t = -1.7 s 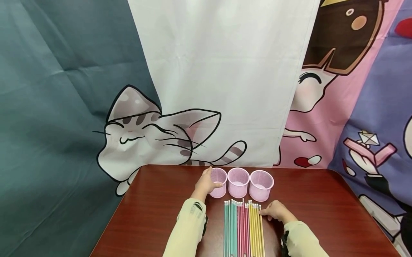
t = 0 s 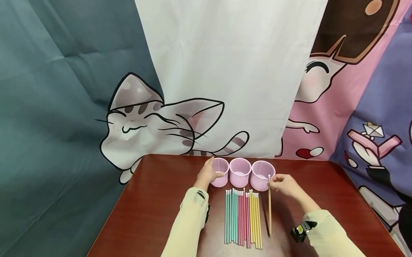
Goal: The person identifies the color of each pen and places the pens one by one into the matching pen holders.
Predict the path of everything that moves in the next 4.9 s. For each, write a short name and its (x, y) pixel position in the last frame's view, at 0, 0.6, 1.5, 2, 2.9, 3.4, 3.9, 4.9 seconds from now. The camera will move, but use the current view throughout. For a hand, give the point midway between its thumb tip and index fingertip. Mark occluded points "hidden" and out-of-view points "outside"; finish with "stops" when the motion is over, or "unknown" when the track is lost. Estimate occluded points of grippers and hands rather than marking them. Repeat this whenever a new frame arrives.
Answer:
yellow pencil with white eraser: (270, 206) (270, 192) (273, 178) (275, 166) (274, 156) (272, 156) (267, 162) (269, 169)
right hand: (270, 186) (272, 174) (277, 161) (279, 150) (280, 141) (278, 142) (277, 152) (280, 161)

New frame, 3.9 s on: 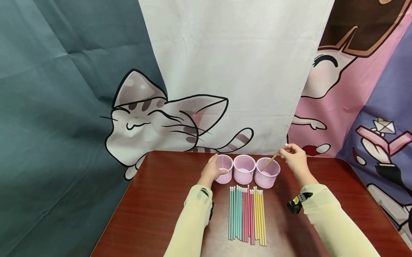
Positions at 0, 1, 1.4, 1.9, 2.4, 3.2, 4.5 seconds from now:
right hand: (282, 150) (285, 159) (286, 158) (286, 159) (286, 160) (279, 180) (265, 201)

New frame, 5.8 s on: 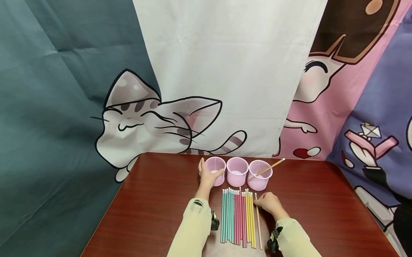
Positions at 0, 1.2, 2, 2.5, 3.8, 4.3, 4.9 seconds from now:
yellow pencil with white eraser: (258, 221) (264, 214) (260, 195) (264, 182) (270, 169) (273, 158) (272, 163)
right hand: (257, 205) (259, 197) (261, 178) (267, 167) (274, 154) (283, 148) (282, 154)

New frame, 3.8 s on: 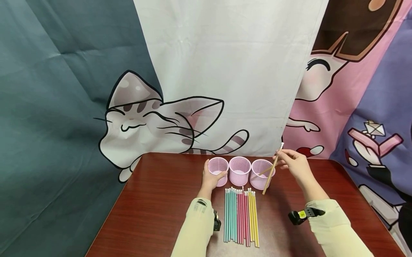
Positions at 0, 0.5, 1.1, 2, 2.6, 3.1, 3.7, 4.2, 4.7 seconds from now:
yellow pencil with white eraser: (273, 168) (275, 157) (274, 162) (270, 169) stops
right hand: (277, 153) (286, 147) (285, 153) (280, 162) (280, 164) (281, 165) (282, 170) (263, 197) (258, 203)

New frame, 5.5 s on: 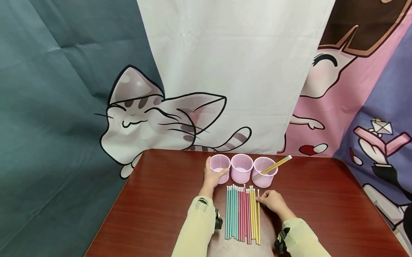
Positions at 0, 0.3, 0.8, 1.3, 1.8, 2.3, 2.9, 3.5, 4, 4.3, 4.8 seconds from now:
yellow pencil with white eraser: (259, 216) (259, 216) (261, 216) (264, 213) (262, 208) (264, 201) (269, 180) (273, 164) (279, 157) (281, 155) (278, 162)
right hand: (260, 202) (260, 201) (262, 202) (264, 198) (262, 192) (263, 184) (269, 163) (277, 148) (287, 144) (290, 144) (288, 154)

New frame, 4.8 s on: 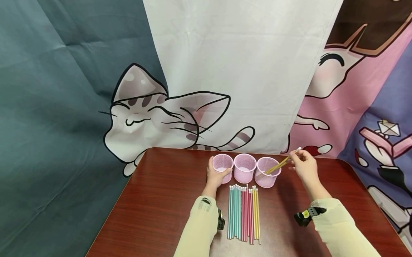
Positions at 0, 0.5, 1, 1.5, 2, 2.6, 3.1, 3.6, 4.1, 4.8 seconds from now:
right hand: (292, 154) (287, 163) (288, 166) (286, 166) (267, 191) (261, 199) (259, 201) stops

